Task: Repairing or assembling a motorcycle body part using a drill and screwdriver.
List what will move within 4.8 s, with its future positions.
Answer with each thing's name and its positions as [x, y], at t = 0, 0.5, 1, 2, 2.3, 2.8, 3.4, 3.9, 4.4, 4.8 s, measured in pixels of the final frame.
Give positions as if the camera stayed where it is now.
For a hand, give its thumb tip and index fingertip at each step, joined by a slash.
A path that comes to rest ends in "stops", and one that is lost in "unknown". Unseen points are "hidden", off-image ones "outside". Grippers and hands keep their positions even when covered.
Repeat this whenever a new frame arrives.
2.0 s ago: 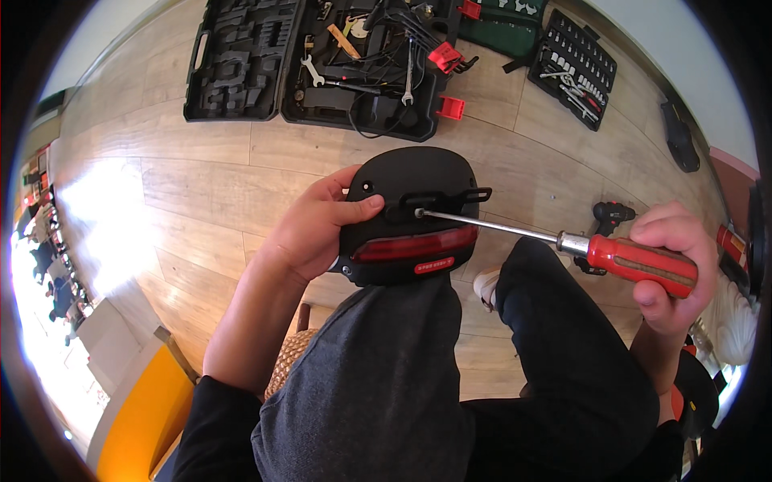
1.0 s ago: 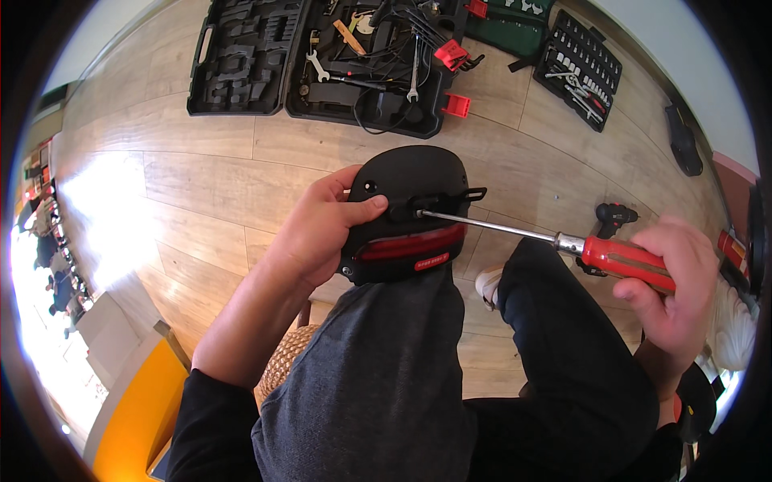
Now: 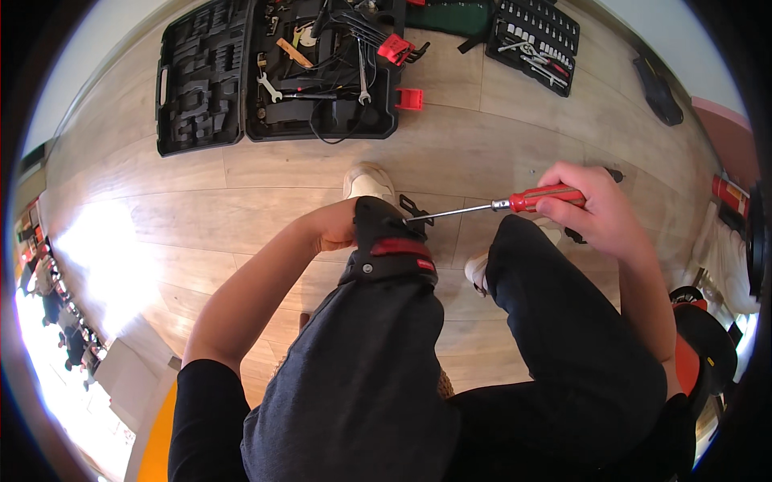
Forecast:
black motorcycle fender with red tail light: [390, 239] [402, 240] [405, 238] [394, 185] [374, 191] [359, 195] [366, 200] [370, 197] stops
red-handled screwdriver: [499, 205] [520, 188] [528, 218] [532, 198] [496, 212] [477, 212] [476, 221] [481, 199] [481, 223] [483, 212]
left hand: [388, 228]/[402, 216] [406, 229]/[420, 222] [416, 236]/[425, 219] [394, 201]/[410, 170] [373, 209]/[387, 188] [356, 210]/[363, 190] [366, 206]/[374, 197] [369, 217]/[376, 201] [371, 219]/[380, 201] [372, 220]/[385, 201]
right hand: [542, 204]/[550, 201] [558, 186]/[556, 171] [562, 234]/[578, 215] [566, 215]/[575, 199] [523, 217]/[526, 216] [510, 227]/[512, 216] [510, 223]/[511, 229] [517, 212]/[519, 194] [511, 230]/[511, 211] [521, 228]/[513, 213]

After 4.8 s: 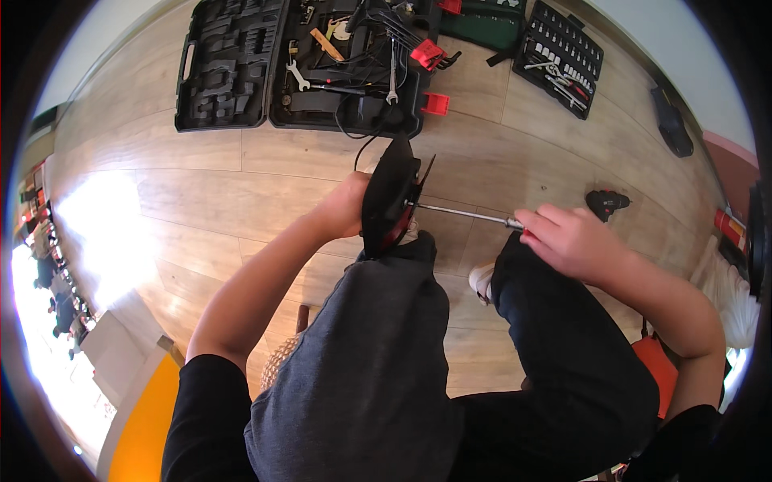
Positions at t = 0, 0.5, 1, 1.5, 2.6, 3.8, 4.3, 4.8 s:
red-handled screwdriver: [497, 219] [496, 230] [501, 219] [496, 241] [486, 232] [485, 217] [490, 228] [492, 216]
left hand: [386, 218]/[402, 200] [384, 213]/[397, 196] [390, 217]/[404, 201] [387, 215]/[398, 201] [371, 203]/[383, 193] [377, 211]/[382, 200] [384, 214]/[388, 198] [382, 216]/[387, 202]
right hand: [531, 237]/[526, 223] [522, 246]/[517, 250] [535, 235]/[534, 217] [521, 246]/[516, 262] [515, 258]/[520, 247] [522, 236]/[523, 218] [516, 232]/[521, 252] [506, 242]/[513, 240]

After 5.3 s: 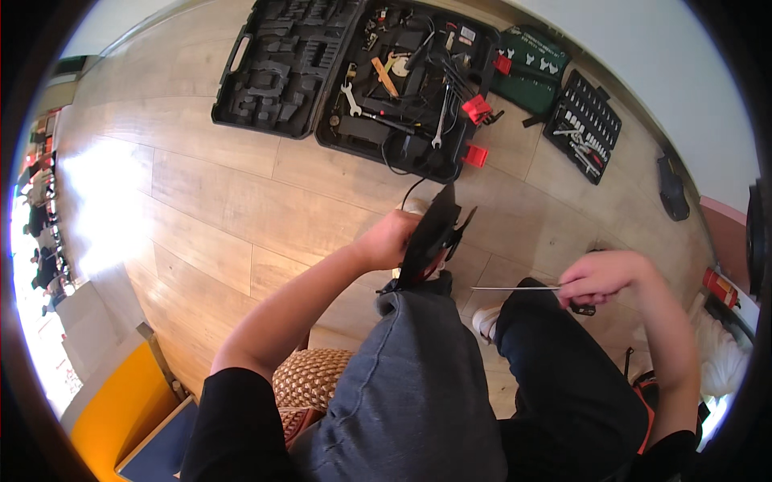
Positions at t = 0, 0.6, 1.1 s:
black motorcycle fender with red tail light: [431, 239] [343, 241] [439, 207]
red-handled screwdriver: [543, 288] [408, 109] hidden
left hand: [428, 255]/[428, 244] [349, 268]/[347, 242] [376, 262]/[388, 246]
right hand: [561, 292]/[571, 303] [424, 132]/[427, 109] [559, 93]/[473, 106]

